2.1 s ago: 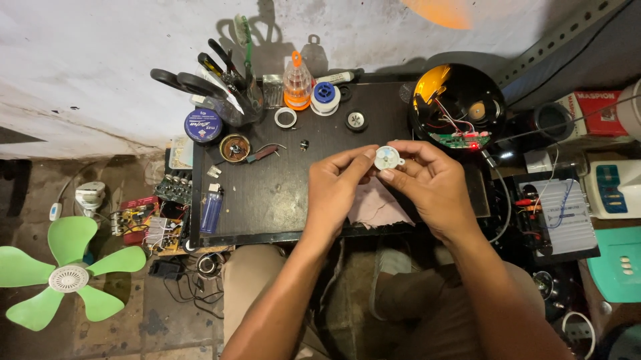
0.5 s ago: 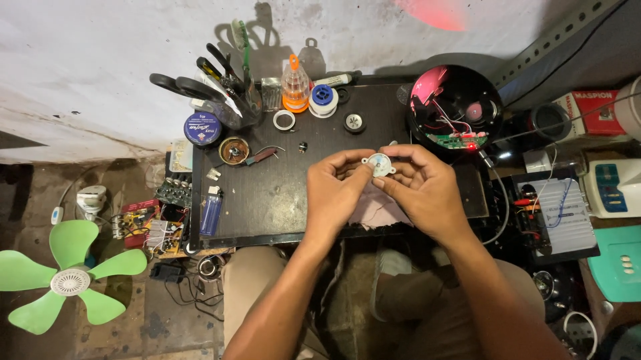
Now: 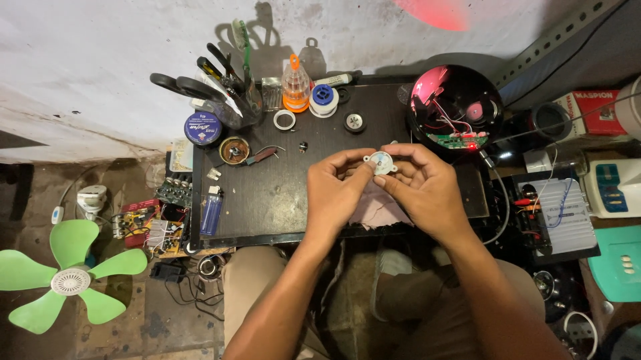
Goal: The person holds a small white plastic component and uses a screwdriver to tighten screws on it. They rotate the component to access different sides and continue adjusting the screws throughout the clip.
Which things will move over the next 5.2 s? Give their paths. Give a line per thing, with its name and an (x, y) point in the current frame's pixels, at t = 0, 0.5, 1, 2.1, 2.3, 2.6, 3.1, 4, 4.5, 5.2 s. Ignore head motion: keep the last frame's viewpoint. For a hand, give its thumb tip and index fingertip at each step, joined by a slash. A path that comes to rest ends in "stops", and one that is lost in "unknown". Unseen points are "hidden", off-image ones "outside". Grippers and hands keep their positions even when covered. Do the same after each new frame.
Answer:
left hand: (372, 163)/(376, 148) (372, 162)/(376, 148) (369, 159)/(375, 148) (368, 154)/(375, 172) (370, 154)/(374, 174) (371, 158)/(374, 173) (370, 157)/(374, 174) stops

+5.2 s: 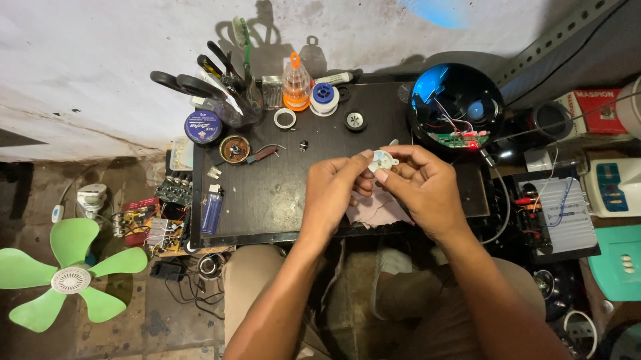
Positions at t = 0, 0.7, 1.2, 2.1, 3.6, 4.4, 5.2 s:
small round white motor with wires: (381, 161) (381, 160) (381, 168) (376, 175) (363, 178) (359, 185) (362, 187)
left hand: (371, 155)/(373, 177) (373, 154)/(377, 159) (379, 160)/(381, 164) (373, 165)/(378, 168) (352, 171)/(355, 172) (354, 177)/(353, 180) (360, 177)/(358, 181)
right hand: (376, 174)/(382, 149) (376, 177)/(388, 148) (385, 164)/(383, 161) (379, 166)/(384, 166) (376, 182)/(382, 178) (385, 179)/(379, 171) (373, 187)/(368, 180)

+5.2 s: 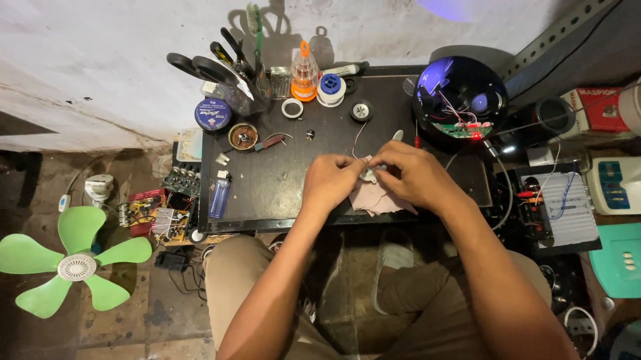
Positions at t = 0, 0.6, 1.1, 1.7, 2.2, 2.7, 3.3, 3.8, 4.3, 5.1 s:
left hand: (367, 163)/(363, 168) (366, 165)/(362, 167) (363, 163)/(362, 166) (361, 160)/(361, 164) (356, 162)/(359, 164) (353, 165)/(360, 161) (363, 174)/(363, 169) (358, 175)/(363, 168) (368, 177)/(360, 157) (372, 187)/(364, 159)
right hand: (378, 175)/(373, 168) (377, 177)/(379, 174) (378, 176)/(376, 169) (371, 183)/(366, 158) (371, 184)/(368, 159) (368, 184)/(368, 162) (366, 184)/(367, 161) (367, 184)/(367, 161) (375, 183)/(368, 160) (413, 148)/(414, 139)

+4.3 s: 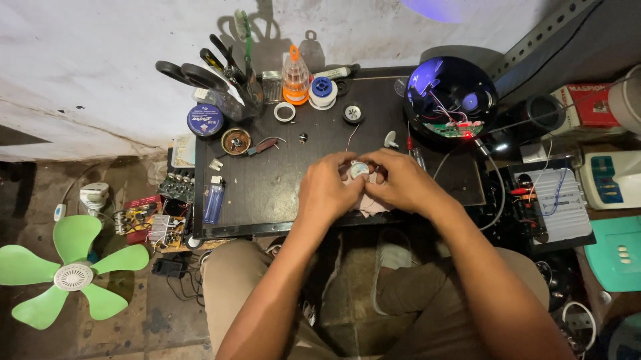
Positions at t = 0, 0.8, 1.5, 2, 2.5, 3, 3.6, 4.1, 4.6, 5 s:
small red and clear screwdriver: (410, 143) (407, 146) (402, 144) (398, 143) (386, 145) (390, 167) stops
right hand: (369, 184)/(361, 161) (406, 149)/(406, 140) (403, 151)/(407, 146) (397, 152)/(400, 138) (382, 152)/(381, 145) (392, 171)/(388, 164) stops

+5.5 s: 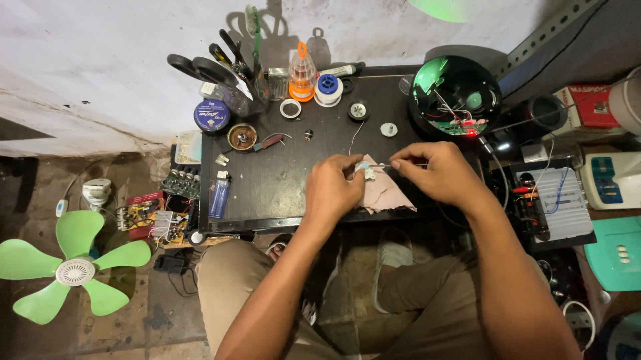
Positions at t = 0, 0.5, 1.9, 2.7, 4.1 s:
small red and clear screwdriver: (399, 165) (400, 164) (407, 155) (393, 163) (383, 153)
left hand: (360, 172)/(361, 158) (363, 173)/(366, 159) (360, 167)/(361, 157) (361, 161)/(359, 152) (356, 174)/(355, 141)
right hand: (398, 164)/(392, 160) (400, 165)/(393, 161) (407, 155)/(401, 152) (396, 167)/(397, 163) (374, 161)/(378, 160)

